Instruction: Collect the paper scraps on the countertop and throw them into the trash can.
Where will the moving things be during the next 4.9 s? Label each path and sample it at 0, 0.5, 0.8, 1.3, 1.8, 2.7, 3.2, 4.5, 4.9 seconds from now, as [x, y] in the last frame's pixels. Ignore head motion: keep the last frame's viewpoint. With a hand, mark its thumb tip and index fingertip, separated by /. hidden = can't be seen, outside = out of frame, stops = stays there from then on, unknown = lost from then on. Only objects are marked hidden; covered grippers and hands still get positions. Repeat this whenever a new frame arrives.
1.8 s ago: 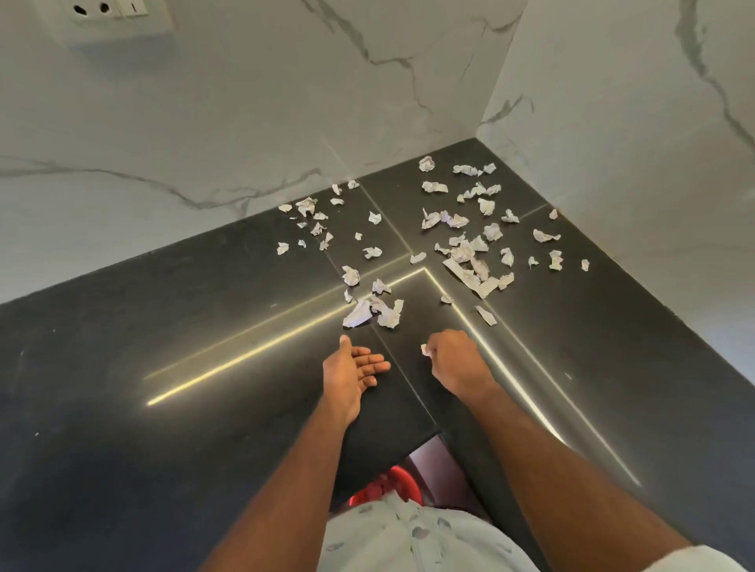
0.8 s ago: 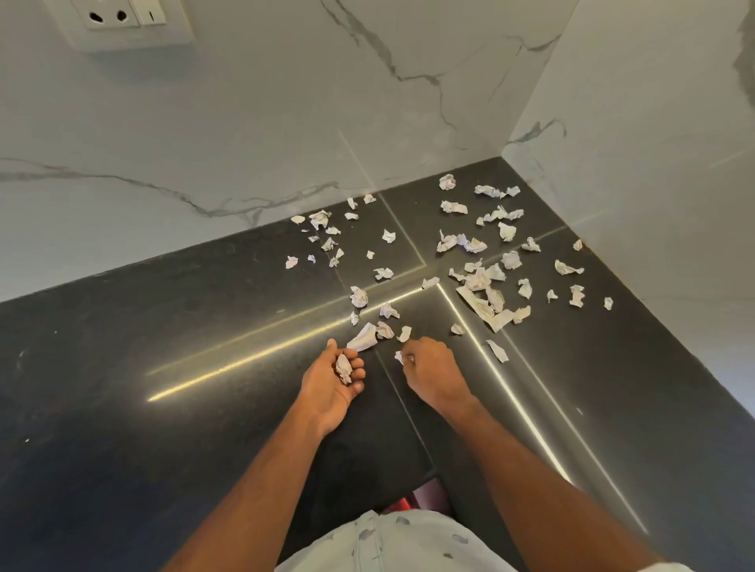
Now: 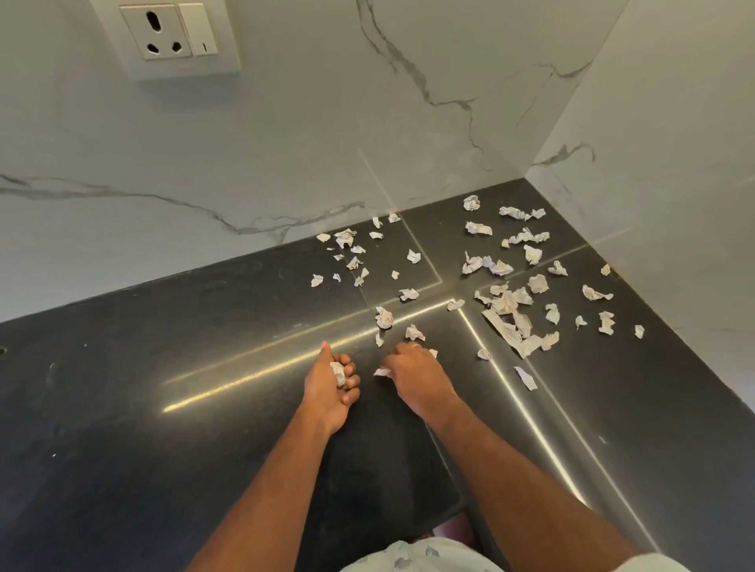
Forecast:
first bunch of paper scraps: [339, 374] [348, 372] [354, 372] [363, 349] [367, 360] [363, 355] hidden [347, 341] [350, 337]
round crumpled paper scrap: [383, 317] [383, 317] [383, 317] [383, 317] [383, 317] [383, 317] [383, 317] [382, 325] [352, 322]
left hand: [327, 344]/[345, 363] [357, 336]/[375, 353] [343, 333]/[355, 352] [355, 326]/[385, 342] [357, 320]/[370, 344] [360, 322]/[367, 340] [352, 319]/[370, 338] [338, 311]/[350, 328] [337, 309]/[358, 322]
right hand: [395, 369]/[393, 373] [359, 370]/[354, 372] [388, 385]/[389, 363] [363, 359]/[363, 357] [428, 365]/[422, 368] [413, 342]/[404, 333] [357, 348]/[356, 345] [385, 330]/[378, 320] [358, 325]/[360, 319]

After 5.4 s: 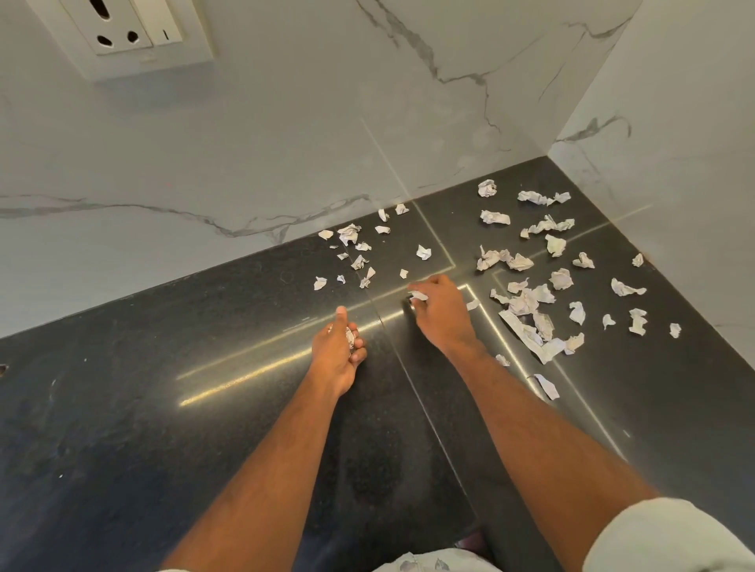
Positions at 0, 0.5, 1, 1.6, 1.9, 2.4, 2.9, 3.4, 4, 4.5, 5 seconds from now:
first bunch of paper scraps: [350, 339] [349, 331] [312, 308] [308, 308] [309, 323] [308, 321] [307, 318] [324, 307] [329, 316] [327, 321] [336, 310]
curled paper scrap: [418, 296] [360, 310] hidden hidden hidden hidden hidden hidden hidden hidden hidden
jagged paper scrap: [349, 233] [349, 233] [349, 233] [345, 251] [357, 262] hidden hidden hidden hidden hidden hidden
left hand: [344, 311]/[352, 327] [339, 303]/[353, 318] [304, 276]/[315, 293] [296, 276]/[311, 294] [294, 291]/[312, 310] [308, 289]/[307, 311] [294, 283]/[301, 302] [310, 280]/[329, 297] [316, 287]/[324, 303] [315, 290]/[321, 308] [327, 293]/[341, 305]
right hand: [416, 300]/[408, 286] [364, 315]/[366, 306] [352, 277]/[343, 273] [362, 249]/[355, 247] [367, 258]/[365, 261] [312, 321]/[315, 332] [331, 304]/[325, 301] [328, 317]/[323, 318] [367, 305]/[358, 287] [377, 300]/[370, 300] [340, 321]/[329, 309]

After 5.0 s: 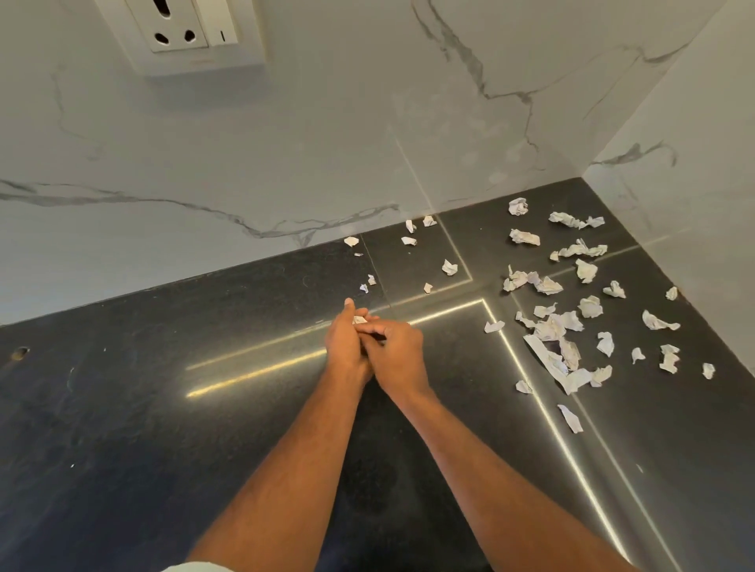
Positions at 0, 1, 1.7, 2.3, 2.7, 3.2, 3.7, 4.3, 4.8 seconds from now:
first bunch of paper scraps: [359, 321] [377, 315] [360, 332] [355, 322] [343, 323] [330, 315] [325, 319] [372, 315] [378, 305]
small angular paper scrap: [449, 268] [450, 267] [424, 291] hidden hidden hidden hidden hidden hidden
small flat paper scrap: [352, 241] [352, 241] [352, 241] [352, 241] [352, 241] [352, 241] [357, 256] [381, 302] hidden
left hand: [351, 302]/[364, 316] [379, 288]/[376, 300] [363, 304]/[361, 316] [349, 290]/[362, 308] [339, 292]/[342, 307] [328, 284]/[331, 300] [324, 286]/[325, 303] [363, 281]/[372, 300] [385, 291]/[384, 295]
right hand: [363, 334]/[353, 320] [460, 271]/[450, 260] [428, 294]/[428, 285] [362, 319]/[357, 319] [353, 307]/[352, 305] [372, 280]/[366, 281] [365, 258]/[362, 253] [387, 304]/[383, 306] [375, 318]/[390, 297]

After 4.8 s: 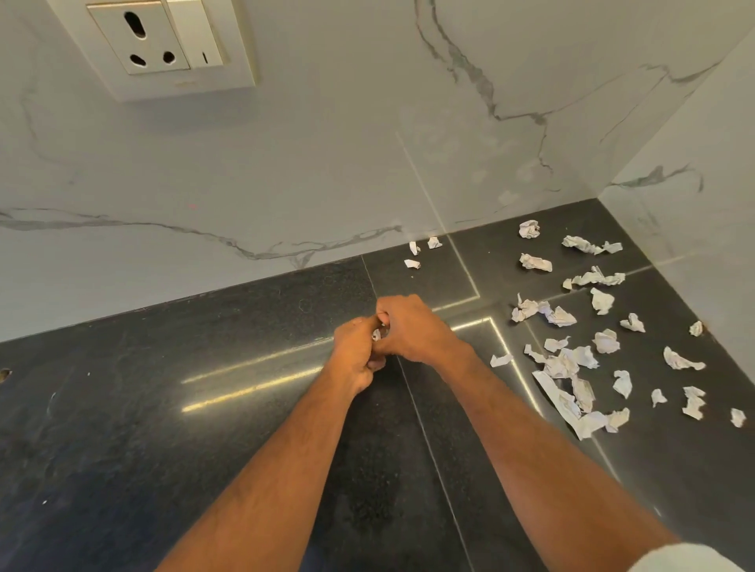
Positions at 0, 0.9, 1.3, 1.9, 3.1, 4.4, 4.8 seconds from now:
first bunch of paper scraps: [376, 336] [352, 326] [353, 336] [373, 363] outside outside hidden
left hand: [384, 321]/[383, 325] [363, 301]/[356, 312] [363, 310]/[356, 321] [384, 343]/[374, 352] outside [364, 565]/[348, 553] outside
right hand: [372, 351]/[388, 330] [446, 268]/[438, 265] [414, 265]/[408, 268] [428, 350]/[418, 351] outside outside outside

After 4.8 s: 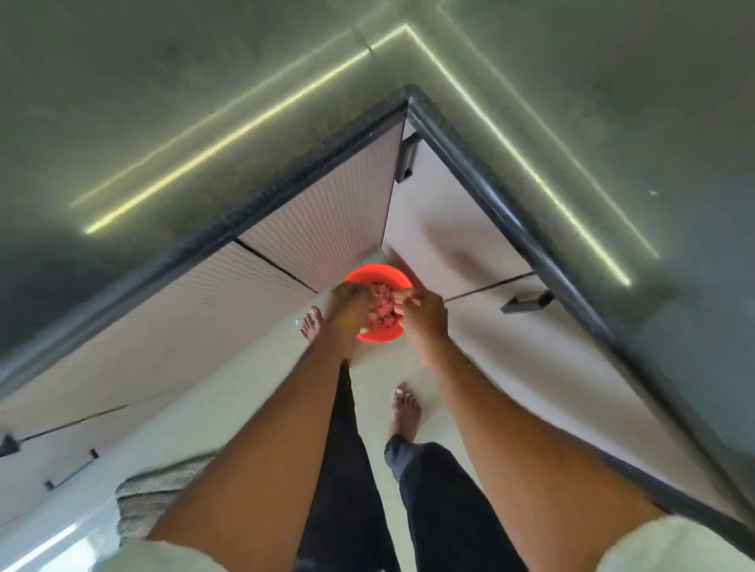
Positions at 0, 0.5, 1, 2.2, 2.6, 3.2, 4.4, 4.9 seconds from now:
left hand: [369, 295]/[375, 297] [377, 136]/[383, 151] outside outside outside outside outside outside
right hand: [399, 302]/[389, 298] [438, 170]/[408, 165] outside outside outside outside outside outside

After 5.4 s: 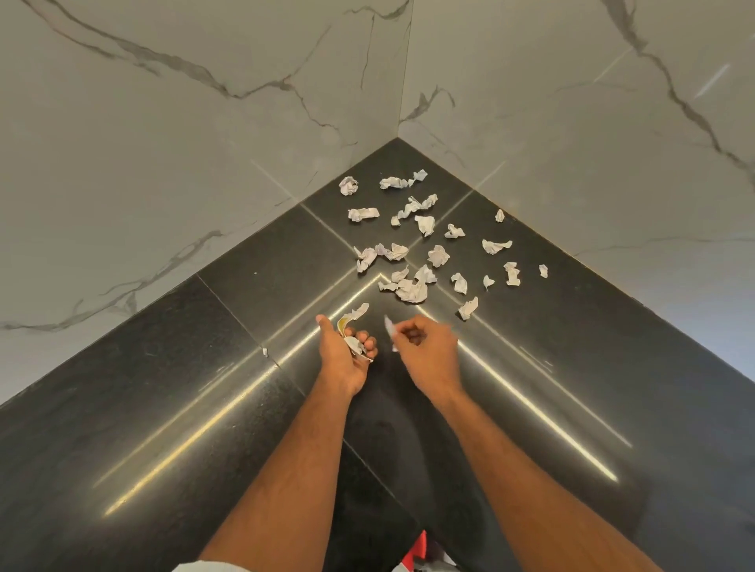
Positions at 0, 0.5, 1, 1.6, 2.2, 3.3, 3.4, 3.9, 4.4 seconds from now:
second bunch of paper scraps: [354, 342] [366, 337] [353, 336] [353, 322] [326, 317] [333, 288] [321, 292] [318, 286] [325, 263]
twisted purple-tinted paper scrap: [381, 254] [381, 254] [381, 254] [381, 254] [381, 254] [381, 254] [352, 264] [338, 262] hidden
left hand: [320, 315]/[350, 334] [356, 315]/[371, 322] [341, 314]/[356, 319] [361, 306]/[371, 313] [314, 290]/[325, 301] [332, 270]/[333, 277] [317, 270]/[318, 277] [310, 261]/[315, 266] [320, 245]/[325, 252]
right hand: [395, 332]/[394, 333] [357, 340]/[373, 343] [423, 314]/[414, 307] [356, 333]/[353, 340] [381, 282]/[374, 266] [335, 296]/[355, 300] [352, 273]/[353, 266] [337, 260]/[340, 261] [332, 278]/[346, 258]

